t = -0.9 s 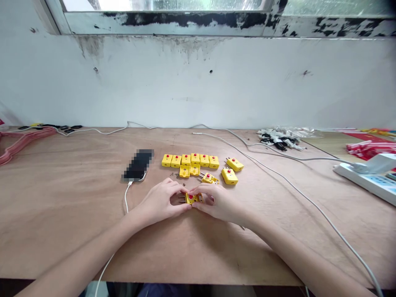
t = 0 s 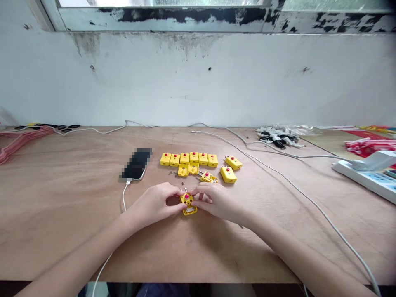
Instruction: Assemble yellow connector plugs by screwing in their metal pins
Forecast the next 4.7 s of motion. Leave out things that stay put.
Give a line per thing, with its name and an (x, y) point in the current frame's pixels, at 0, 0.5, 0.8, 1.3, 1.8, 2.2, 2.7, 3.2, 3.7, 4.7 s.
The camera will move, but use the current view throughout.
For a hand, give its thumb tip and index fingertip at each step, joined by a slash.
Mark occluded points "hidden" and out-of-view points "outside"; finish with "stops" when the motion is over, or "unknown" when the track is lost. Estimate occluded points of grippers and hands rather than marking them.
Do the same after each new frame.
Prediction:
open yellow connector plug with red button: (188, 203) (182, 200) (181, 197) stops
left hand: (184, 205)/(184, 200) (177, 193)/(184, 189) (185, 204)/(187, 196) (187, 200)/(191, 190) (187, 202)/(191, 191) (186, 202)/(191, 191) (187, 202)/(189, 194) (185, 202)/(190, 191) stops

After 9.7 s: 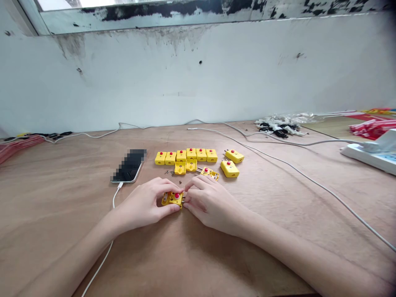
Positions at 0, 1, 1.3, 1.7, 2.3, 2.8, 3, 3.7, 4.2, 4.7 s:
open yellow connector plug with red button: (174, 199) (174, 198) (176, 204) (179, 206) (182, 205) (181, 206) (182, 204) (178, 209) (179, 208) (180, 203)
screwdriver with red and purple handle: hidden hidden hidden hidden hidden hidden (221, 198) (195, 139) (181, 156) (185, 156)
left hand: (180, 205)/(184, 196) (182, 203)/(180, 196) (181, 200)/(182, 193) (182, 203)/(180, 198) (180, 206)/(181, 198) (178, 206)/(179, 198) (178, 204)/(180, 197) (176, 211)/(175, 202) (174, 210)/(174, 202) (177, 203)/(178, 195)
right hand: (188, 200)/(187, 206) (191, 203)/(183, 199) (187, 198)/(184, 197) (187, 201)/(188, 204) (191, 202)/(188, 196) (189, 203)/(186, 201) (201, 187)/(208, 184) (199, 128)/(193, 133) (185, 149)/(182, 154) (188, 150)/(185, 154)

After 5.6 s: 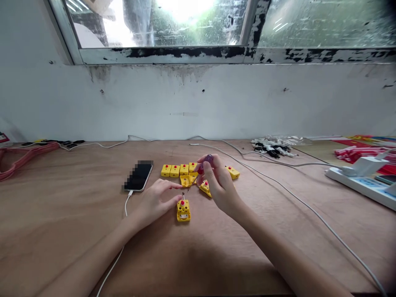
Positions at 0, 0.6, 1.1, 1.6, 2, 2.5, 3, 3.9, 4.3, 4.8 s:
screwdriver with red and purple handle: (200, 171) (193, 180) (193, 180) (192, 180) (192, 181) (195, 182) (190, 182) (191, 182) (189, 183) (193, 182)
left hand: (180, 196)/(182, 189) (187, 209)/(189, 202) (186, 203)/(189, 203) (188, 202)/(189, 205) (187, 203)/(188, 204) (190, 209)/(188, 204) (188, 209)/(187, 204) (186, 219)/(190, 202) (187, 219)/(187, 204) (186, 215)/(186, 205)
right hand: (203, 162)/(199, 166) (192, 174)/(192, 179) (192, 173)/(191, 177) (190, 175)/(191, 179) (187, 176)/(187, 170) (191, 171)/(185, 166) (190, 172)/(179, 166) (189, 172)/(181, 161) (189, 174)/(178, 163) (189, 171)/(183, 164)

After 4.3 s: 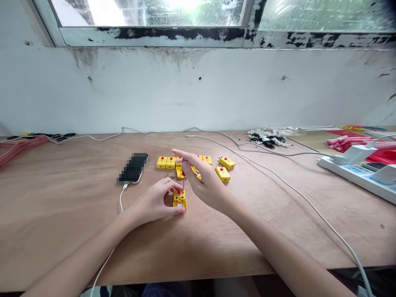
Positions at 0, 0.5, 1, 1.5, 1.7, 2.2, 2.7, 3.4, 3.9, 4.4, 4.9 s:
screwdriver with red and purple handle: (184, 173) (188, 172) (186, 172) (199, 160) (183, 169) (189, 167) (193, 169) (192, 170) (191, 171) (191, 171) (187, 175)
left hand: (183, 209)/(182, 194) (181, 205)/(181, 195) (178, 209)/(178, 196) (177, 213)/(174, 198) (175, 216)/(172, 199) (177, 214)/(174, 198) (175, 187)/(175, 184) (174, 180)/(172, 179) (175, 184)/(170, 182) (172, 183)/(175, 185) (173, 189)/(174, 189)
right hand: (184, 164)/(172, 154) (184, 162)/(178, 155) (183, 163)/(176, 152) (196, 151)/(193, 150) (183, 162)/(184, 164) (184, 163)/(183, 160) (196, 160)/(190, 155) (197, 161)/(191, 156) (197, 164)/(191, 157) (197, 162)/(190, 157) (190, 168)/(185, 161)

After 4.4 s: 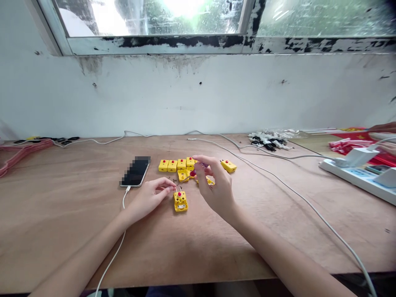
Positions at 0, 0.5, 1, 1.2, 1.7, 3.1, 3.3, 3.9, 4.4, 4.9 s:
screwdriver with red and purple handle: (193, 174) (189, 178) (184, 183) (185, 182) (185, 182) (186, 182) (186, 182) (185, 177) (180, 175) (186, 175)
left hand: (174, 186)/(177, 188) (175, 191)/(176, 192) (176, 194)/(175, 195) (176, 194)/(175, 196) (177, 195)/(179, 195) (175, 193)/(176, 195) (175, 193)/(176, 196) (177, 199)/(178, 196) (179, 200)/(178, 197) (181, 200)/(181, 196)
right hand: (198, 166)/(192, 160) (192, 171)/(187, 164) (188, 177)/(180, 171) (188, 176)/(179, 170) (187, 176)/(178, 169) (187, 175)/(181, 168) (188, 175)/(181, 168) (186, 171)/(179, 165) (181, 167)/(172, 157) (182, 166)/(176, 156)

